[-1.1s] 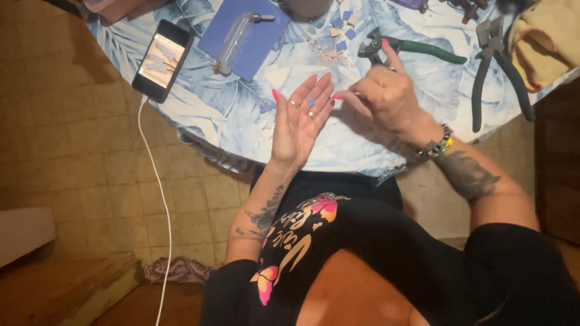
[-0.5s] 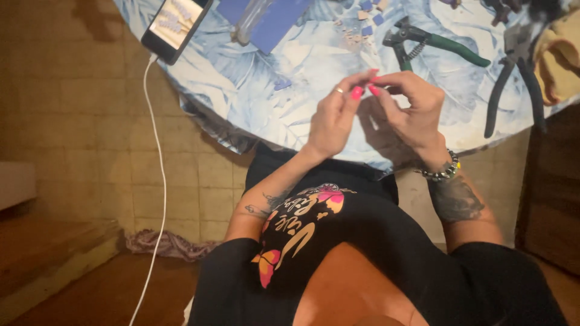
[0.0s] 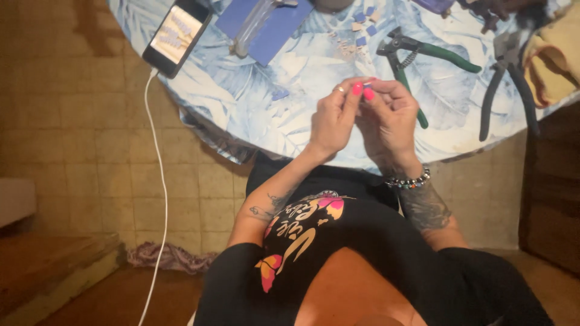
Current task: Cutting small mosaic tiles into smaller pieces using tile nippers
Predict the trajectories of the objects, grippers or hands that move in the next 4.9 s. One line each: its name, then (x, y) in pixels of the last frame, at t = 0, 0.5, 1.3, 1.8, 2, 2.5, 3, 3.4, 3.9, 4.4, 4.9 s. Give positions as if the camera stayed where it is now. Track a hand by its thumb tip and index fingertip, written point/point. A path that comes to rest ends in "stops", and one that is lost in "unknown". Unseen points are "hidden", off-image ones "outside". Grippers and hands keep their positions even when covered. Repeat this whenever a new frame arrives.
green-handled tile nippers: (408, 52) (408, 52) (471, 37) (389, 73) (380, 67) (413, 55) (430, 55) (400, 56) (408, 37) (416, 34) (414, 37)
small blue mosaic tile: (367, 85) (368, 93) (360, 73) (355, 59) (354, 46) (366, 57) (379, 75) (373, 80) (380, 70) hidden hidden
left hand: (359, 86)/(373, 76) (369, 80)/(362, 86) (361, 77)/(348, 98) (353, 50)/(345, 76) (348, 41)/(344, 64) (360, 49)/(372, 75) (372, 75)/(383, 88) (367, 74)/(364, 92) (374, 74)/(365, 94) (372, 66)/(361, 84) (373, 54)/(370, 70)
right hand: (367, 86)/(370, 84) (365, 103)/(360, 87) (469, 75)/(486, 95) (407, 92)/(397, 82) (395, 91)/(388, 69) (382, 84)/(390, 70) (380, 77)/(387, 68) (393, 74)/(382, 61) (388, 62)/(386, 51) (384, 63)/(387, 43) (384, 56)/(387, 47)

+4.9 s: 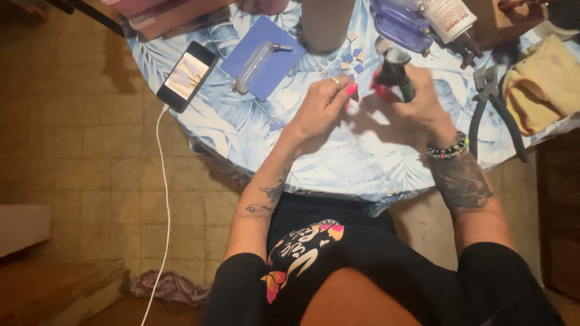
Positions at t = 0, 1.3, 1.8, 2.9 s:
green-handled tile nippers: (395, 72) (368, 86) (367, 88) (372, 87)
left hand: (355, 88)/(354, 101) (338, 68)/(332, 86) (333, 68)/(333, 91) (339, 72)/(328, 92)
right hand: (369, 89)/(370, 81) (380, 104)/(379, 82) (381, 102)/(383, 91) (388, 100)/(383, 86)

